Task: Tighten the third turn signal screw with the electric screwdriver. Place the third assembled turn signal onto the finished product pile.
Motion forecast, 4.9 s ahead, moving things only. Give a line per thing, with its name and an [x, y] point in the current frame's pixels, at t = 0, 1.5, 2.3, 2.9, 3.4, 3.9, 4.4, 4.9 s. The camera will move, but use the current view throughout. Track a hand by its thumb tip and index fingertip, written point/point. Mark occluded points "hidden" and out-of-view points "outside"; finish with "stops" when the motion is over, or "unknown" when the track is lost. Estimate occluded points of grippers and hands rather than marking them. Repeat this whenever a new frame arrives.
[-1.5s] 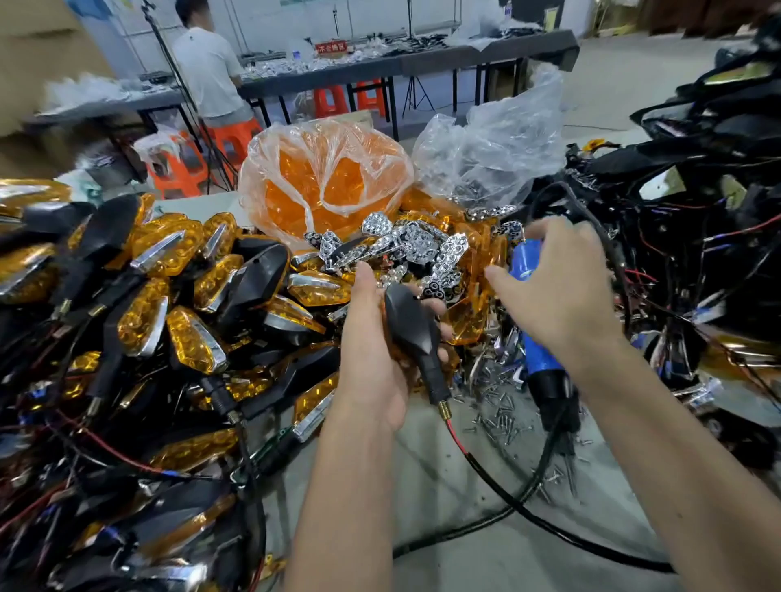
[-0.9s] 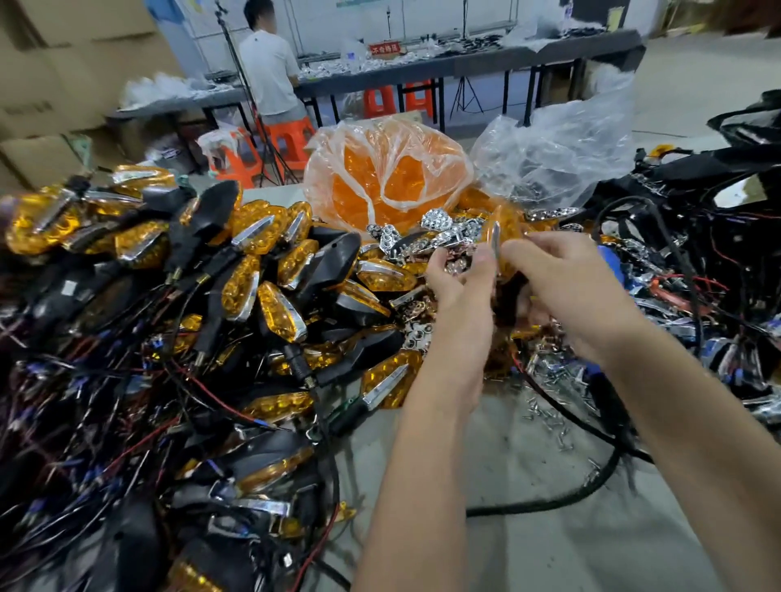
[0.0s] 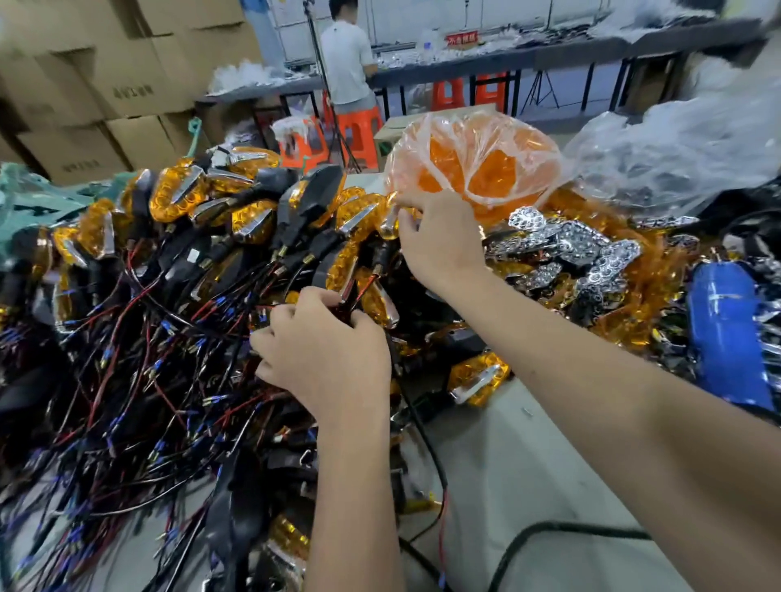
assembled black and amber turn signal: [390, 226] [410, 230] stops
amber lens cover: hidden [641, 294] [586, 358] [569, 335] [531, 293] [555, 299] [577, 306] [596, 319]
narrow chrome trim strip: hidden [652, 279] hidden hidden [645, 380] [659, 333] [675, 280] [623, 310]
left hand: [347, 306]/[336, 294] [636, 282]/[638, 297] [589, 392]/[593, 344] [579, 329]/[572, 311] [534, 279]/[517, 273] [544, 294]/[545, 274] [568, 291]/[566, 274] [593, 291]/[602, 279]
right hand: [407, 209]/[390, 209] [673, 263]/[653, 286] [611, 334]/[621, 324] [607, 367]/[616, 370] [623, 360]/[632, 355] [616, 399]/[608, 358] [682, 255]/[659, 235] [627, 288]/[629, 279]

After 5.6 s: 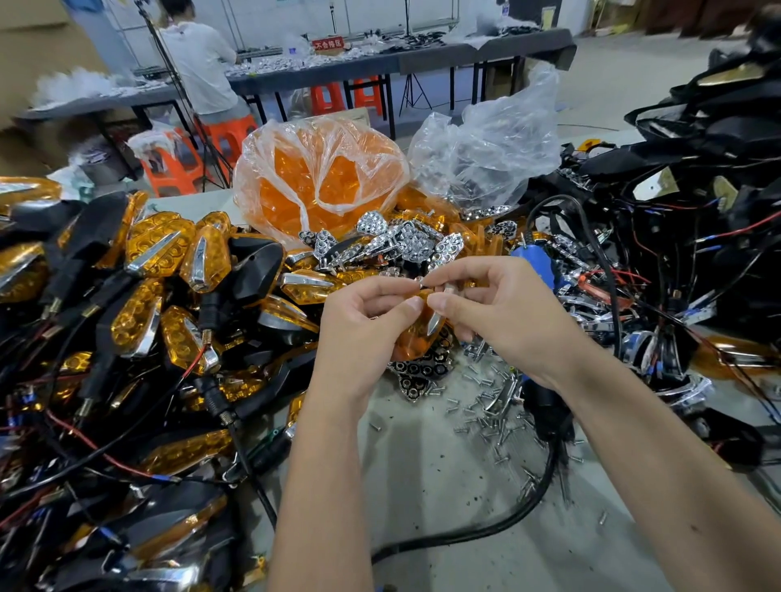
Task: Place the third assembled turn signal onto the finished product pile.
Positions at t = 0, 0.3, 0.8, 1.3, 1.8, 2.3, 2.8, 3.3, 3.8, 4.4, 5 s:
amber lens cover: [421, 327] [421, 326] [426, 322] [424, 317] [425, 308] [427, 307] [449, 342] [419, 444] [430, 435] stops
narrow chrome trim strip: [436, 317] [437, 316] [440, 309] [440, 303] [454, 300] [455, 299] [469, 334] hidden hidden hidden hidden
left hand: [416, 300]/[420, 290] [423, 301]/[425, 288] [422, 297]/[428, 286] [421, 300]/[429, 276] [454, 323]/[436, 288] [456, 326]/[435, 300] [425, 334]/[438, 330] [394, 297]/[400, 301] [473, 275]/[482, 275] [660, 203]/[645, 199] [643, 221]/[649, 215]
right hand: [430, 296]/[427, 281] [430, 294]/[427, 274] [435, 290]/[432, 272] [433, 293]/[446, 256] [443, 321]/[441, 290] [441, 318]/[444, 296] [452, 366]/[465, 338] [441, 409]/[430, 425] [468, 362]/[492, 355] [675, 205]/[676, 212] [683, 198]/[662, 184]

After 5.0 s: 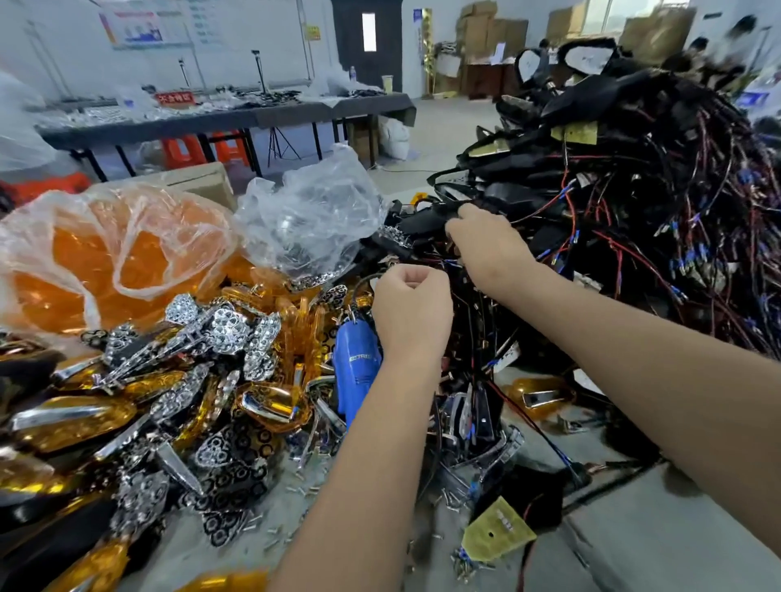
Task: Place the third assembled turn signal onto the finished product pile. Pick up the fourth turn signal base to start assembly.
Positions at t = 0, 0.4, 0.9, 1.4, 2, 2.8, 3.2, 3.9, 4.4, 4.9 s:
black wired signal base with white LED board: hidden hidden hidden [566, 99] [144, 381] [187, 433] [185, 422] [181, 413] [168, 417] [164, 420]
left hand: [437, 284]/[441, 279] [424, 292]/[428, 282] [501, 256]/[492, 250] [516, 232]/[511, 231] [165, 317]/[199, 317] [155, 397]/[225, 403] [173, 403]/[194, 416] [187, 396]/[200, 426] [169, 410]/[183, 440] [164, 414]/[186, 436]
right hand: [479, 251]/[461, 239] [479, 254]/[478, 223] [533, 158]/[525, 145] [572, 116]/[590, 85] [77, 341]/[118, 335] [174, 382]/[193, 389] [180, 365]/[185, 366] [193, 363]/[182, 371] [176, 371]/[175, 379] [161, 376]/[185, 375]

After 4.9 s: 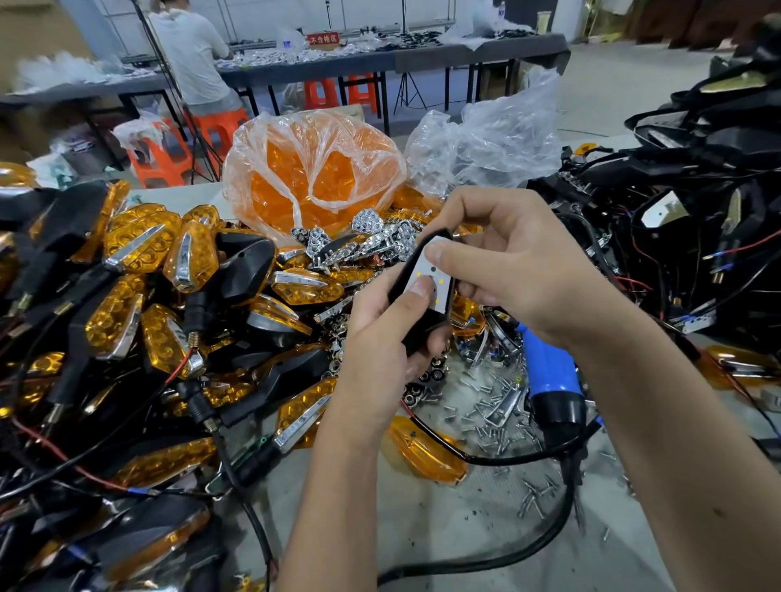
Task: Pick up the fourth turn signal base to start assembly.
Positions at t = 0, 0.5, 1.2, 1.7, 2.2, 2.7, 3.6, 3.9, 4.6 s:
black wired signal base with white LED board: [427, 283] [428, 284] [469, 312] [451, 328] [438, 328] [449, 341] [347, 312] [351, 312] [410, 328]
chrome reflector plate with holes: hidden hidden hidden hidden hidden hidden hidden [401, 292] [441, 309]
left hand: [429, 278]/[452, 296] [429, 277]/[444, 299] [410, 282]/[421, 272] [445, 299]/[467, 305] [432, 307]/[449, 318] [450, 313]/[469, 314] [342, 305]/[351, 285] [347, 305]/[356, 286] [407, 309]/[429, 298]
right hand: [431, 248]/[439, 254] [435, 247]/[435, 251] [471, 284]/[463, 283] [451, 300]/[446, 301] [437, 298]/[436, 293] [446, 308]/[443, 301] [369, 284]/[392, 288] [380, 286]/[390, 248] [426, 254]/[425, 264]

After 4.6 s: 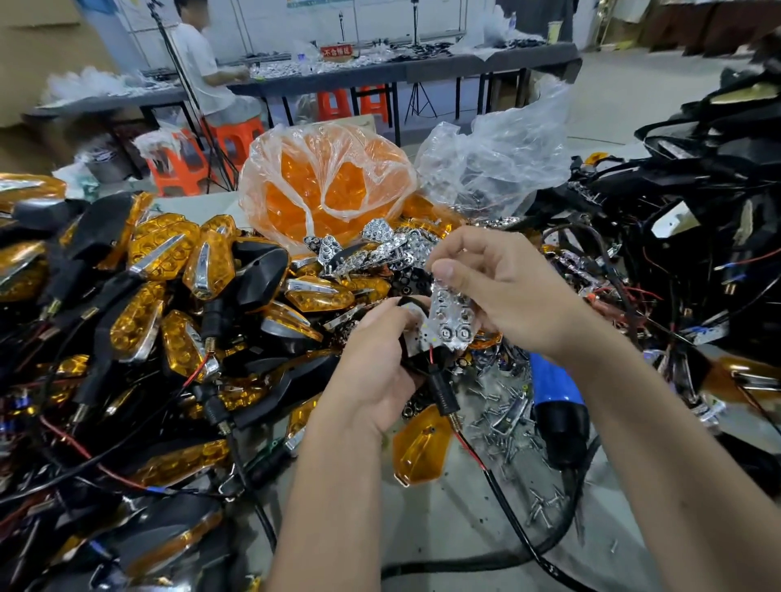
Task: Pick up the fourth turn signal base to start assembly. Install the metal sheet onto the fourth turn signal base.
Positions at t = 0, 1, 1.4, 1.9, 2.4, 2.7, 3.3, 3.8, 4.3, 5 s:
black wired signal base with white LED board: [419, 336] [413, 334] [405, 310] [406, 301] [422, 290] [430, 289] [435, 283] [436, 295] stops
chrome reflector plate with holes: [449, 317] [409, 322] [404, 298] [402, 290] [421, 290] [430, 292] [435, 284] [436, 296] stops
left hand: [416, 317]/[438, 307] [398, 302]/[433, 294] [394, 282]/[409, 269] [398, 279]/[403, 264] [392, 294]/[410, 261] [401, 294]/[420, 258] [429, 279]/[430, 285] [434, 294]/[430, 288] [425, 296]/[427, 291] [426, 287]/[437, 289]
right hand: [435, 264]/[433, 274] [404, 337]/[379, 285] [407, 314]/[385, 247] [413, 302]/[420, 311] [433, 301]/[462, 298] [441, 300]/[465, 298] [447, 292]/[474, 293] [446, 301]/[456, 306] [442, 298]/[454, 298] [442, 272]/[453, 300]

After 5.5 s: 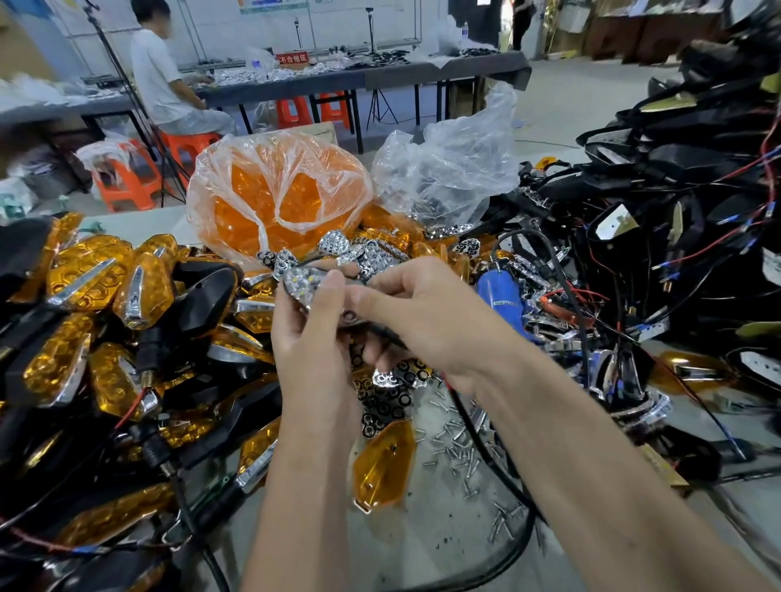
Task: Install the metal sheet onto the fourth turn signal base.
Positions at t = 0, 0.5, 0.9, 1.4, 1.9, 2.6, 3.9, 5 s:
amber lens cover: [383, 465] [383, 465] [383, 465] [383, 465] [390, 383] [384, 307] [369, 354] [362, 348]
black wired signal base with white LED board: [330, 305] [310, 328] [302, 355] [283, 370] [342, 376] [337, 364] [370, 375] [369, 374]
chrome reflector plate with holes: [317, 293] [307, 322] [300, 350] [279, 364] [341, 369] [333, 356] hidden hidden
left hand: [334, 280]/[329, 263] [318, 300]/[341, 292] [308, 329]/[297, 310] [296, 344]/[278, 321] [347, 355]/[345, 331] [342, 342]/[333, 316] [375, 332]/[390, 327] [344, 299]/[380, 314]
right hand: [348, 295]/[355, 331] [330, 348]/[330, 353] [318, 346]/[331, 364] [390, 443]/[382, 425] [395, 346]/[386, 355] [373, 283]/[365, 283] [346, 299]/[340, 305] [363, 297]/[338, 307]

